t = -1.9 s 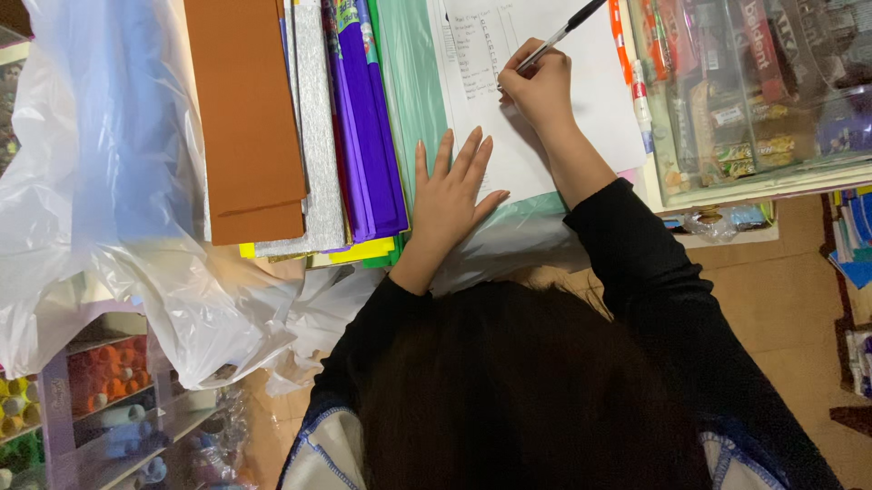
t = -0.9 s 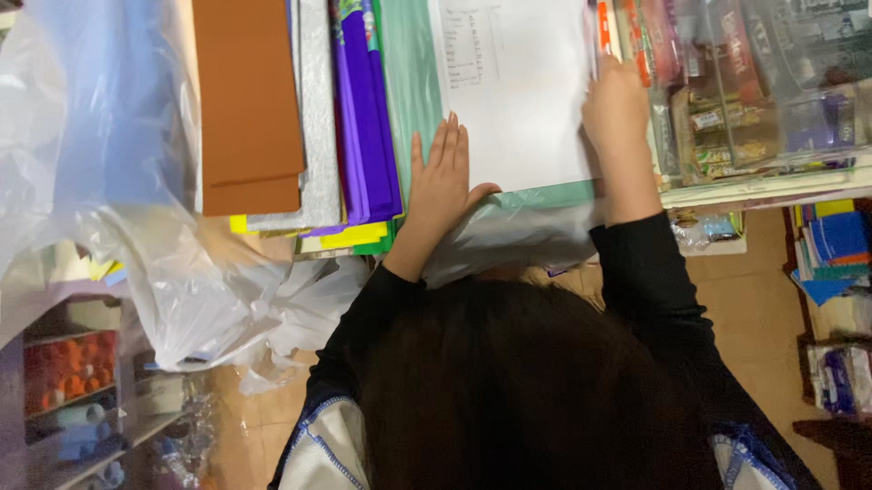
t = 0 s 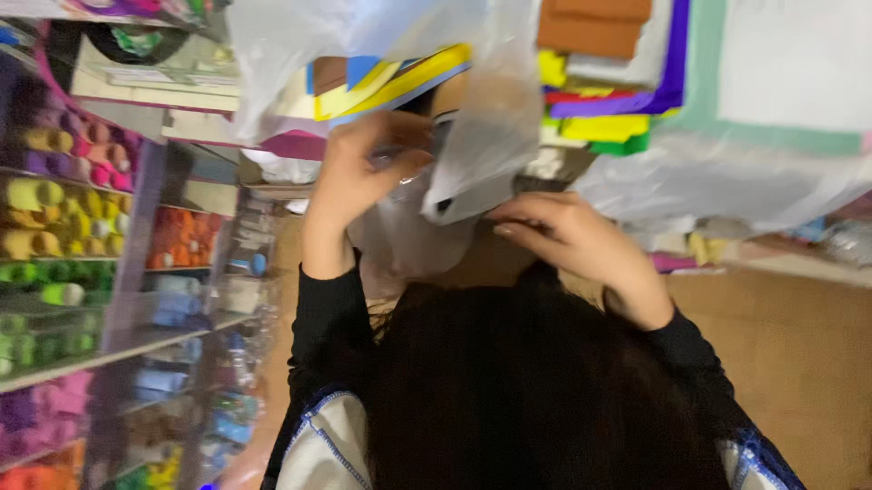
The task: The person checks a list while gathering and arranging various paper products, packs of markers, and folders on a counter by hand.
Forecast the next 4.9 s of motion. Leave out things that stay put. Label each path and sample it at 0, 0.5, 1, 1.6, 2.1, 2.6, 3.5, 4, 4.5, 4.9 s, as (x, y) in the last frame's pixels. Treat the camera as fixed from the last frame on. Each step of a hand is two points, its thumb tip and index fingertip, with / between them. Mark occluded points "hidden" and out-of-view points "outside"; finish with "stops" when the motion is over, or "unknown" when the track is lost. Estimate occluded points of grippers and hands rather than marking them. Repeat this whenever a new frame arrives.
plain maroon crepe paper: hidden hidden hidden (377, 229) (385, 243) (375, 260) (383, 382) (427, 407) (470, 313) (586, 36)
left hand: (437, 174)/(435, 136) (354, 142)/(362, 122) (362, 168)/(364, 145) (362, 183)/(362, 162) (365, 183)/(363, 163) (361, 184)/(354, 154) (383, 376)/(386, 343) (397, 458)/(402, 419) (451, 382)/(448, 336) (545, 165)/(523, 71)
right hand: (498, 226)/(487, 214) (372, 185)/(359, 143) (407, 79)/(438, 58) (380, 194)/(407, 151) (389, 195)/(391, 160) (379, 275)/(379, 236) (388, 478)/(392, 444) (431, 482)/(446, 448) (483, 442)/(526, 410) (560, 252)/(580, 234)

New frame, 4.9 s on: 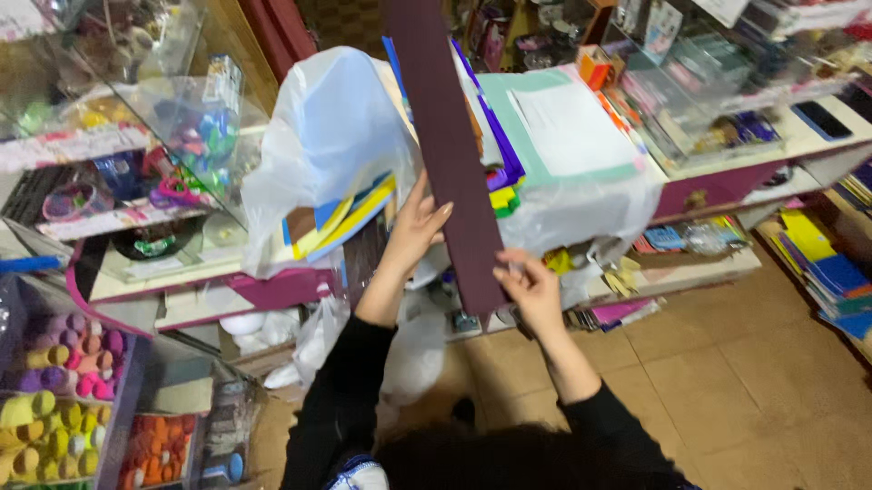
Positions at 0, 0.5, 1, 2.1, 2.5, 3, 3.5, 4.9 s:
black-capped ballpoint pen: hidden hidden hidden (597, 85) (578, 98) (575, 101) (613, 86) hidden
plain maroon crepe paper: (448, 150) (428, 53) (431, 99) stops
left hand: (454, 209)/(425, 175) (444, 133)/(425, 106) (457, 143)/(441, 112) (565, 188)/(553, 165) (561, 190)/(551, 167) (561, 190)/(550, 166) (576, 181)/(569, 159) (368, 271)/(366, 253)
right hand: (493, 273)/(499, 256) (458, 119)/(460, 102) (510, 125)/(513, 113) (576, 109)/(578, 102) (557, 118)/(558, 116) (556, 121)/(556, 119) (620, 119)/(621, 98) (373, 303)/(376, 266)

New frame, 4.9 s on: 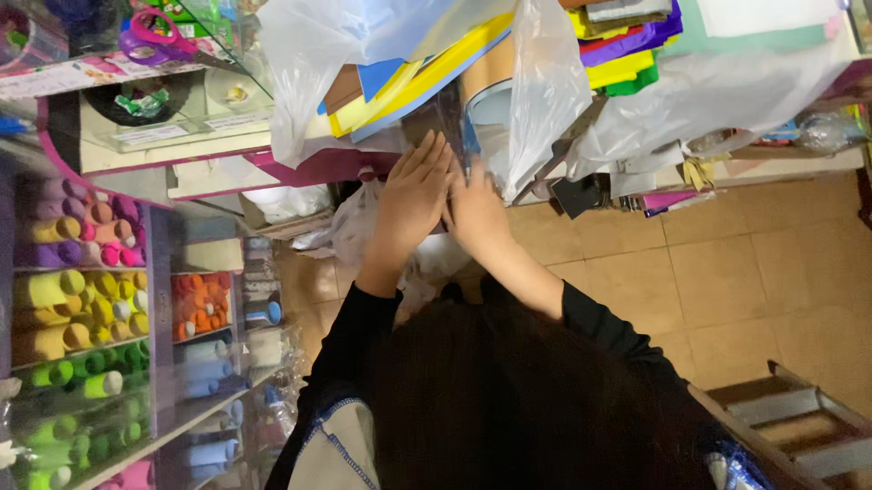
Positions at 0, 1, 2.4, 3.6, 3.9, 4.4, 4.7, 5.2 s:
maroon crepe paper with cartoon label: hidden (465, 299) (626, 411) (681, 253) (783, 48) outside outside outside
maroon crepe paper with barcode label: hidden (431, 147) (439, 168) (441, 149) stops
clear plastic wrapper with blue print: (440, 120) (440, 120) (437, 143) (445, 145) stops
left hand: (453, 173)/(450, 146) (445, 256)/(444, 240) (424, 203)/(427, 200) (659, 284)/(645, 241) (700, 203)/(671, 142) (645, 90)/(646, 59) (679, 87)/(670, 56) (757, 19)/outside
right hand: (446, 206)/(453, 158) (487, 345)/(476, 295) (676, 448)/(641, 391) (665, 322)/(704, 308) (736, 108)/(784, 72) outside outside outside

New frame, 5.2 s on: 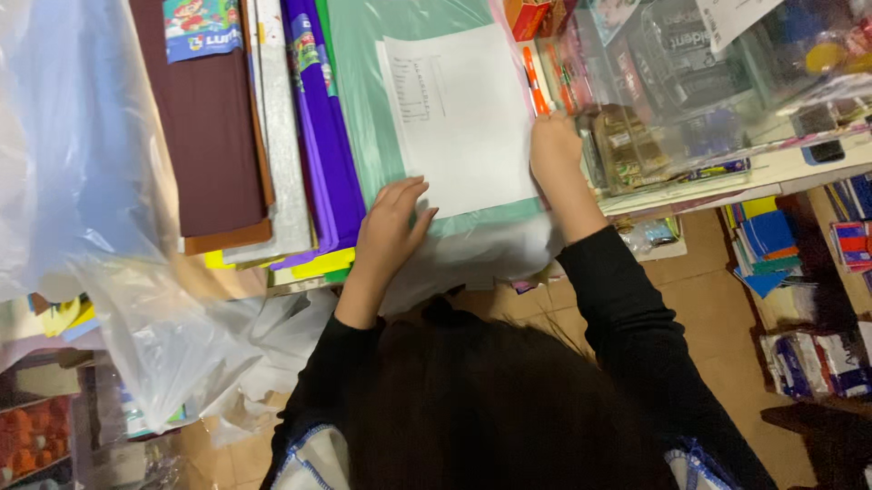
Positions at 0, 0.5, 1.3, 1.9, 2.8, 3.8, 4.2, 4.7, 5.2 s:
black-capped ballpoint pen: hidden (542, 54) (471, 82) (511, 65) hidden hidden hidden hidden hidden
maroon crepe paper with barcode label: (123, 356) (123, 356) (123, 356) (123, 356) (123, 356) (168, 391) (236, 434) outside outside
clear plastic wrapper with blue print: (128, 351) (128, 351) (128, 351) (128, 351) (128, 351) (176, 393) (245, 435) outside outside
left hand: (433, 213)/(426, 188) (441, 216)/(419, 170) (444, 216)/(420, 170) (445, 219)/(427, 172) (117, 442)/(45, 418) outside/(198, 487) outside outside outside
right hand: (544, 134)/(546, 126) (508, 79)/(519, 88) (432, 107)/(431, 104) (465, 83)/(488, 54) (266, 406)/(266, 399) outside/(249, 430) outside outside outside

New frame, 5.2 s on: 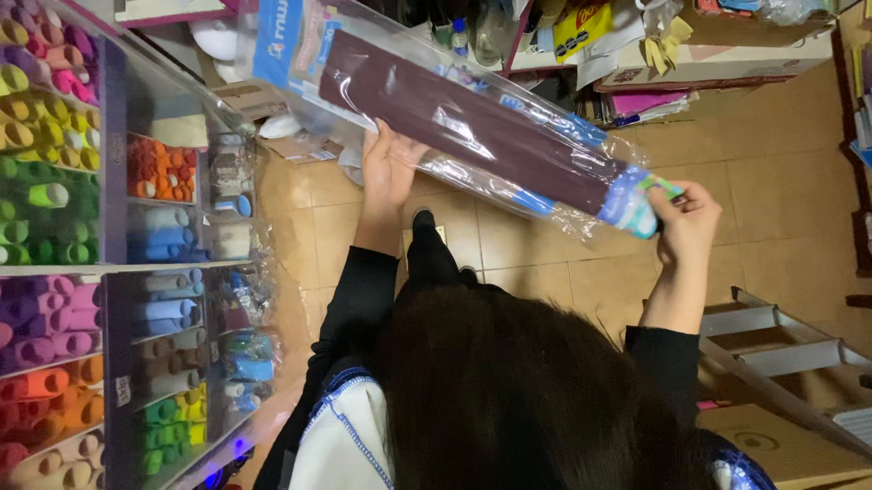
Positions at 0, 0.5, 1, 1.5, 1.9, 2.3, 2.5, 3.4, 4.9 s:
maroon crepe paper with barcode label: (484, 133) (510, 117) (508, 120) (670, 152) (713, 59) outside outside outside outside
clear plastic wrapper with blue print: (436, 116) (410, 100) (410, 90) (339, 76) (378, 22) outside outside outside outside
left hand: (383, 126)/(388, 116) (353, 113)/(358, 86) (384, 119)/(358, 90) (325, 99)/(288, 71) (341, 4)/outside outside outside outside outside
right hand: (650, 190)/(663, 184) (675, 174)/(685, 174) (679, 171)/(692, 167) (802, 228)/(795, 233) (782, 192)/(789, 193) (730, 87)/(732, 93) outside/(682, 5) outside outside

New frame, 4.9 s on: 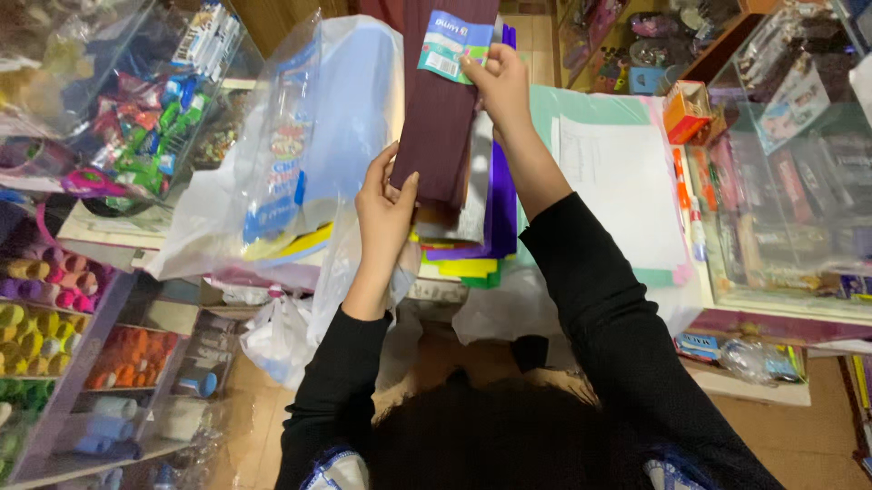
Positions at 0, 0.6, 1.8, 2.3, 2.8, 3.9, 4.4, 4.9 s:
maroon crepe paper with barcode label: (443, 82) (441, 123) stops
clear plastic wrapper with blue print: (283, 143) (283, 143) (283, 143) (283, 143) (283, 143) (283, 143) (283, 143) (299, 175)
left hand: (414, 179)/(398, 149) (440, 167)/(411, 135) (564, 280)/(565, 234) (565, 280)/(566, 234) (564, 279)/(566, 234) (388, 311)/(394, 303) (254, 295)/(168, 265) (239, 283)/(256, 276)
right hand: (462, 59)/(480, 57) (697, 186)/(699, 182) (597, 175)/(598, 172) (597, 177)/(595, 174) (598, 177)/(597, 175) (694, 211)/(682, 189) (395, 317)/(386, 315) (278, 265)/(307, 226)

